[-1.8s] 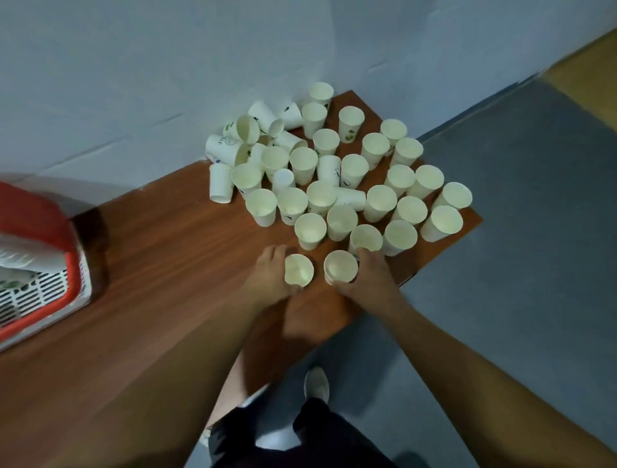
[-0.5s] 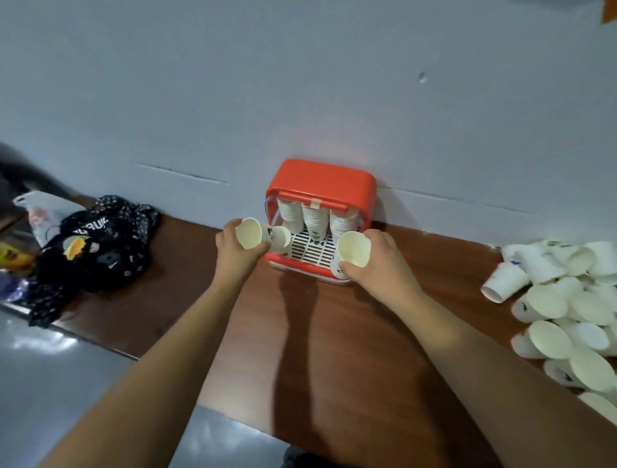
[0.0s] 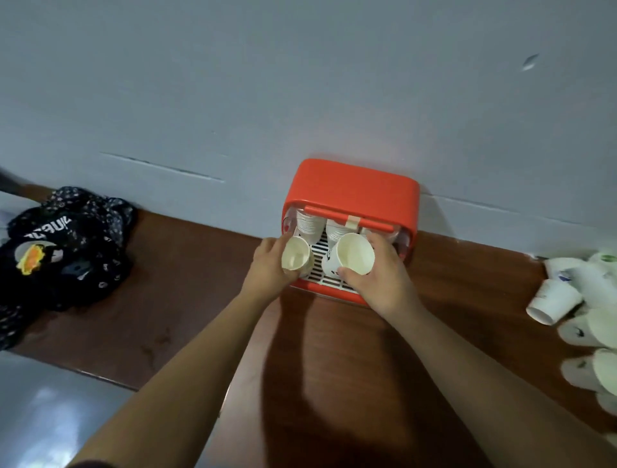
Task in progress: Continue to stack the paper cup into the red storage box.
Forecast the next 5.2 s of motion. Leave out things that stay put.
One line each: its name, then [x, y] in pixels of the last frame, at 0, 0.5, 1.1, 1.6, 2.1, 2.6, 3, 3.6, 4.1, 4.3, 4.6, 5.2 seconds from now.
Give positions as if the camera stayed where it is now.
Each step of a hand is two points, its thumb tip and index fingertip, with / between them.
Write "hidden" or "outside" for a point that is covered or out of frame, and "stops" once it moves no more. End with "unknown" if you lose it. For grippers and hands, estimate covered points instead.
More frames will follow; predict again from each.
white paper cup: [350, 256] [302, 253] [297, 256] [297, 257] [297, 257] [297, 257] [297, 257] hidden hidden hidden hidden hidden
white paper cup: [553, 301] [553, 301] [553, 301] [553, 301] [553, 301] [558, 305] [529, 317] [343, 276] [299, 255] [297, 258] hidden hidden
white paper cup: [593, 371] [593, 371] [593, 371] [593, 371] [596, 369] [578, 363] [564, 335] [395, 287] [360, 256] [331, 244] [293, 255] [297, 256]
left hand: [307, 272]/[290, 235] [279, 268]/[287, 245] [286, 268]/[282, 248] [397, 328]/[390, 321] [555, 302]/[537, 295] [561, 308]/[542, 301] [528, 315]/[518, 307] [354, 279]/[330, 250] [309, 272]/[292, 236] [310, 274]/[300, 236] [275, 259]/[276, 244] [337, 309]/[342, 302]
right hand: [339, 270]/[362, 232] [297, 270]/[309, 234] [293, 272]/[308, 244] [497, 348]/[508, 326] [616, 385]/outside [603, 384]/outside [591, 354]/[601, 322] [400, 300]/[406, 264] [356, 268]/[374, 232] [326, 261]/[345, 222] [295, 272]/[302, 235] [402, 313]/[405, 290]

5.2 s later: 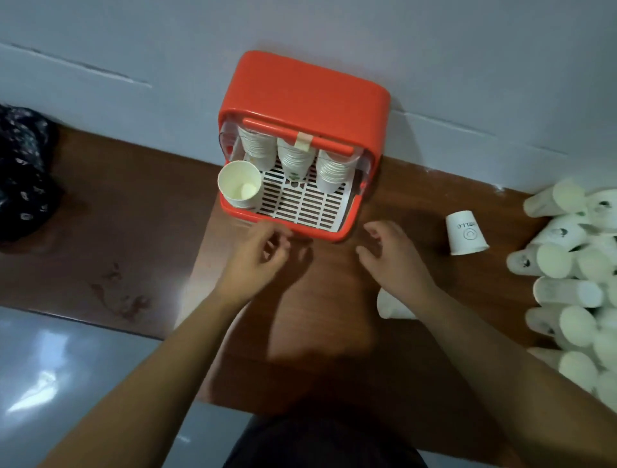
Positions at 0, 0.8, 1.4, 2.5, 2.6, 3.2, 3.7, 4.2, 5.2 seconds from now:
paper cup with blue logo: [394, 305] [425, 268] [403, 252] [226, 170] [236, 178] [229, 186] hidden hidden hidden
paper cup with HELLO print: [466, 233] [466, 233] [458, 227] [321, 180] [316, 180] [242, 178] [246, 176] [243, 178] [248, 182]
left hand: [284, 245]/[290, 237] [422, 280]/[416, 241] [402, 265]/[379, 230] [242, 187]/[218, 144] [248, 191]/[229, 149] [219, 189]/[214, 167] [237, 192]/[230, 155] [227, 185]/[228, 158] [543, 346]/[530, 323]
right hand: [356, 248]/[362, 223] [429, 296]/[431, 261] [462, 248]/[491, 223] [320, 191]/[335, 171] [311, 189]/[327, 161] [253, 201]/[246, 151] [233, 192]/[248, 148] [243, 204]/[248, 163] outside

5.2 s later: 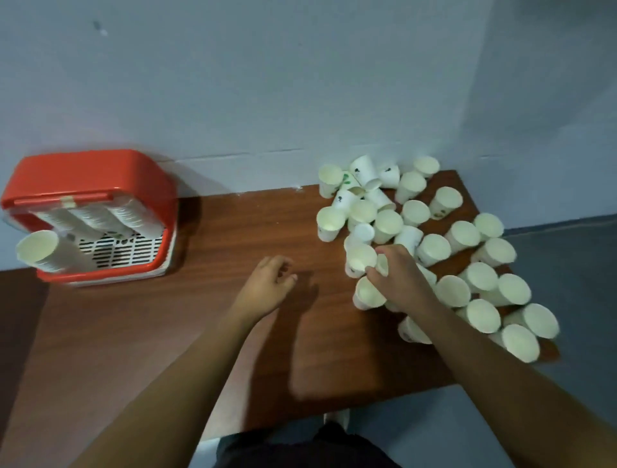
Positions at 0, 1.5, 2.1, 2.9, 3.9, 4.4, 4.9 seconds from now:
white paper cup: [368, 293] [379, 294] [303, 275] outside [40, 245] stops
white paper cup: [413, 330] [432, 321] [371, 288] [76, 252] [91, 254] [98, 254] [98, 254]
left hand: [295, 275]/[291, 264] [380, 314]/[388, 283] [310, 290]/[298, 254] outside [46, 254]/[18, 231] [71, 309]/[57, 299] [272, 258]/[262, 244]
right hand: [366, 267]/[374, 252] [414, 328]/[422, 301] [360, 296]/[368, 260] [79, 270]/[96, 227] [85, 269]/[100, 237] [155, 281]/[172, 252] [348, 262]/[360, 240]

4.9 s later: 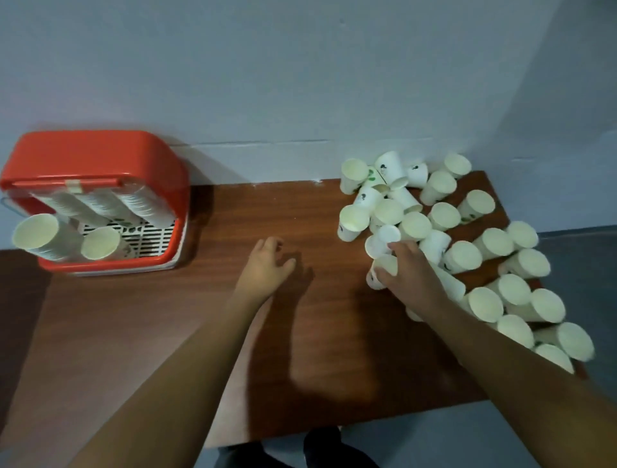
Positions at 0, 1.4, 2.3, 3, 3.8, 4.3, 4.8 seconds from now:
white paper cup: [352, 222] [155, 237] [122, 244] [102, 239] hidden hidden [103, 243]
white paper cup: [382, 271] [223, 240] [147, 241] [150, 236] stops
paper cup with dark logo: [367, 199] [367, 199] [367, 199] [367, 199] [367, 199] [368, 203] [295, 206]
white paper cup: [387, 214] [387, 214] [387, 214] [387, 214] [386, 212] [378, 216] [320, 211]
left hand: [293, 259]/[282, 244] [161, 252]/[134, 214] [97, 253]/[96, 216] [117, 242]/[112, 227] [349, 202]/[338, 200] [370, 203]/[366, 202] [297, 209]/[283, 186]
right hand: [375, 269]/[389, 246] [213, 250]/[220, 215] [140, 256]/[146, 225] [165, 240]/[182, 216] [385, 208]/[398, 191] [379, 221]/[388, 202] [318, 220]/[323, 188]

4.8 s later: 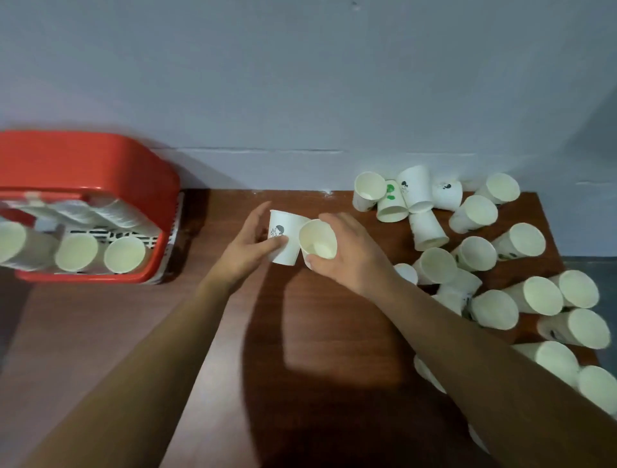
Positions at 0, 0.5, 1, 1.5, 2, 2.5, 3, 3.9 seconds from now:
paper cup with dark logo: [285, 236] [35, 266] outside [13, 243] outside outside stops
white paper cup: [317, 241] [116, 257] [46, 239] [65, 249] [70, 256] stops
white paper cup: [428, 371] hidden hidden hidden hidden hidden [448, 365] [393, 344]
white paper cup: hidden hidden hidden hidden hidden hidden [522, 457] [476, 415]
left hand: [287, 240]/[275, 208] [19, 257]/outside outside [6, 266]/outside outside [256, 301]/[250, 288] [481, 408]/[447, 344] [418, 376]/[395, 337]
right hand: [309, 259]/[321, 217] [75, 282]/[91, 233] [4, 261]/[24, 213] [40, 264]/[54, 229] [66, 265]/[87, 233] [371, 322]/[401, 302] [500, 451]/[547, 430] [451, 426]/[497, 390]

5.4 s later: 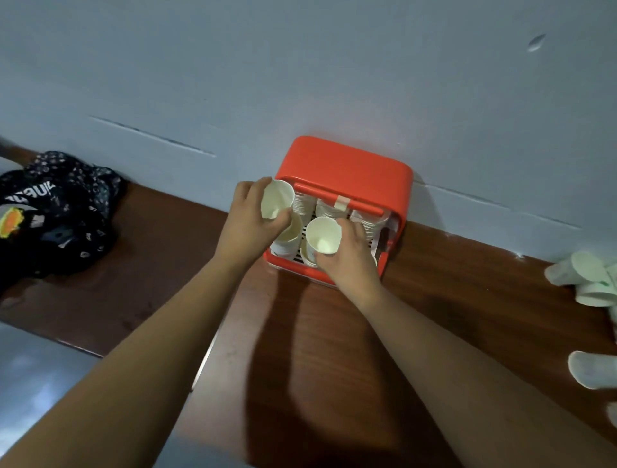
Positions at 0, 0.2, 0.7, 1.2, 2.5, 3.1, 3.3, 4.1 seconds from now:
white paper cup: [277, 201] [281, 216] [286, 228] stops
white paper cup: [323, 237] [317, 245] [316, 250] stops
paper cup with green print: [576, 269] [576, 269] [576, 269] [576, 269] [581, 267] [423, 270] [338, 250] [280, 211]
paper cup with dark logo: outside outside outside outside outside [496, 293] [420, 284] [322, 226]
left hand: [288, 210]/[269, 178] [293, 228]/[275, 195] [295, 242]/[276, 212] [406, 321]/[402, 298] [607, 283]/[587, 248] [451, 291]/[426, 256] [364, 267]/[338, 234] [294, 221]/[275, 200]
right hand: [313, 253]/[337, 218] [313, 261]/[329, 231] [313, 269]/[331, 239] [499, 352]/[520, 333] outside [494, 291]/[509, 260] [413, 284]/[433, 252] [310, 245]/[332, 211]

